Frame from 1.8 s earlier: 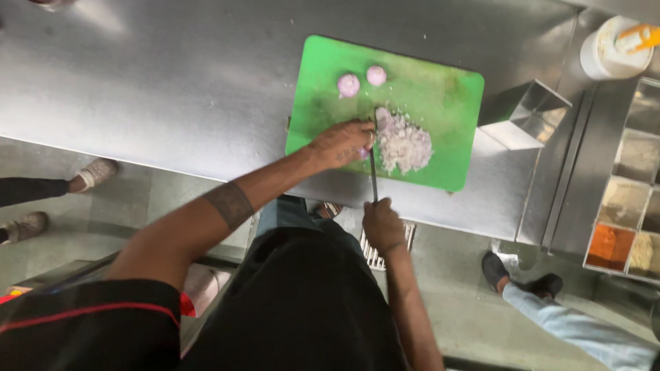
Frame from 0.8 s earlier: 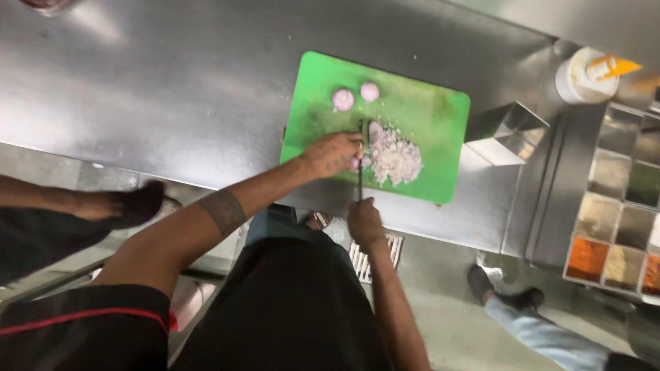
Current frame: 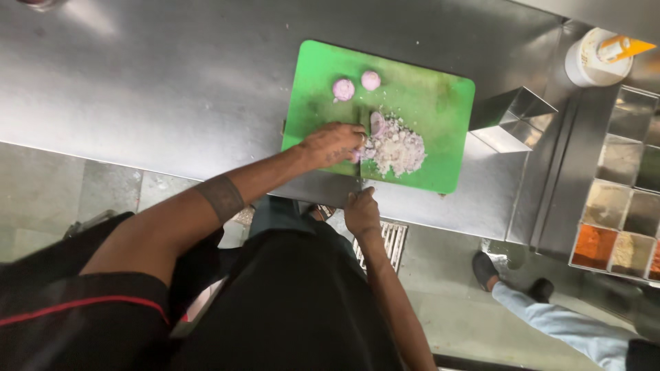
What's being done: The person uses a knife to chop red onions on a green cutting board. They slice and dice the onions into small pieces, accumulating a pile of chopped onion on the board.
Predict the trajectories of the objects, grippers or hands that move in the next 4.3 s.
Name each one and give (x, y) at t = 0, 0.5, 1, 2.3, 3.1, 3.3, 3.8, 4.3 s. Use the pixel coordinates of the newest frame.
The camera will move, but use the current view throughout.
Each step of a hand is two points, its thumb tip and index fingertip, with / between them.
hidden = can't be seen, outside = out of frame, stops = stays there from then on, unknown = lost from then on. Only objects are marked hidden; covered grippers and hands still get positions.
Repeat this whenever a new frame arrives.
red onion half: (358, 154) (357, 153) (357, 153) (355, 154) (354, 153) (357, 154) (344, 153) (345, 154)
right hand: (352, 195)/(367, 194) (350, 194)/(366, 192) (354, 195)/(366, 196) (345, 192)/(355, 197) (345, 193)/(354, 199) (353, 190)/(353, 196) (355, 189)/(363, 193) (353, 190)/(361, 192)

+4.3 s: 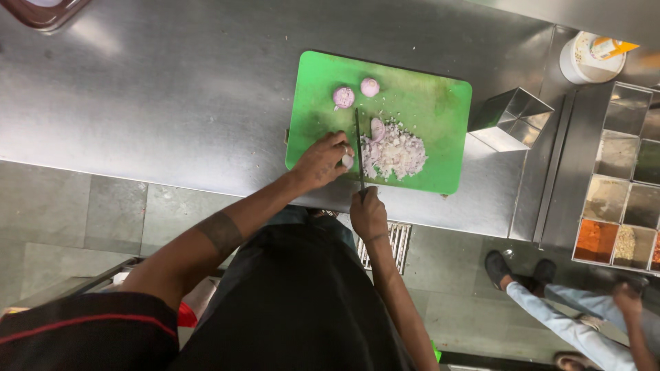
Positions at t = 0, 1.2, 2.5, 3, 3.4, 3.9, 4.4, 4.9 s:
left hand: (345, 170)/(349, 155) (346, 174)/(346, 159) (343, 169)/(355, 155) (344, 164)/(351, 157) (336, 160)/(353, 153) (342, 167)/(350, 158) (344, 174)/(348, 152) (342, 173)/(349, 158)

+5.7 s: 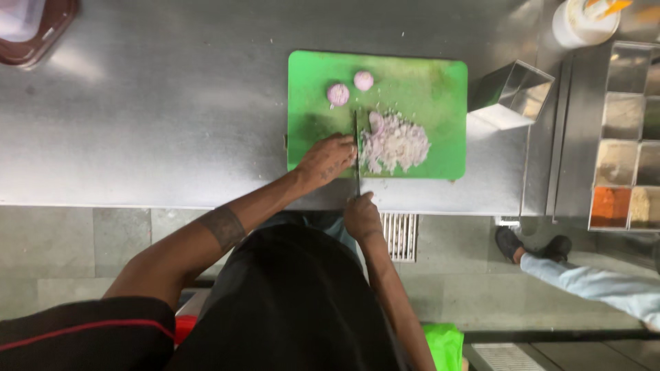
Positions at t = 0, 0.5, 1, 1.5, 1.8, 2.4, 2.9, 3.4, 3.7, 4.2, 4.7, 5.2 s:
kitchen knife: (357, 161) (356, 160) (355, 159) (354, 158) (353, 158) (352, 155) (347, 160) (365, 153) (363, 155) (362, 154) (339, 164) (344, 170)
left hand: (350, 163)/(349, 158) (349, 165)/(351, 157) (348, 162)/(347, 157) (346, 161)/(345, 156) (344, 160)/(343, 156) (342, 158)/(344, 151) (342, 161)/(343, 154) (348, 161)/(351, 151) (348, 157)/(349, 151) (347, 154)/(353, 144) (330, 133)/(333, 127) (337, 120)/(344, 113)
right hand: (351, 201)/(364, 192) (348, 199)/(360, 194) (353, 197)/(370, 197) (348, 200)/(364, 194) (344, 199)/(361, 192) (348, 196)/(361, 195) (345, 200)/(362, 195) (362, 194)/(373, 195) (352, 198)/(370, 189) (358, 194)/(368, 195) (342, 202)/(351, 200) (356, 201)/(361, 199)

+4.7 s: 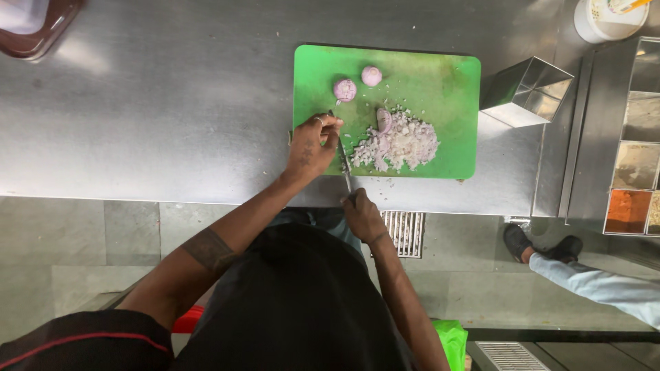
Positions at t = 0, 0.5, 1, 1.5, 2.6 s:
kitchen knife: (344, 161) (350, 167) (365, 169) (362, 155) (374, 148)
red onion half: (384, 121) (384, 121) (386, 120) (377, 105) (353, 153)
left hand: (336, 130)/(340, 123) (343, 117)/(350, 109) (383, 130)/(388, 102) (375, 119)/(377, 101) (353, 168)/(355, 140)
right hand: (347, 199)/(357, 198) (361, 199)/(367, 197) (365, 193)/(374, 191) (365, 191)/(373, 190) (374, 188)/(382, 192)

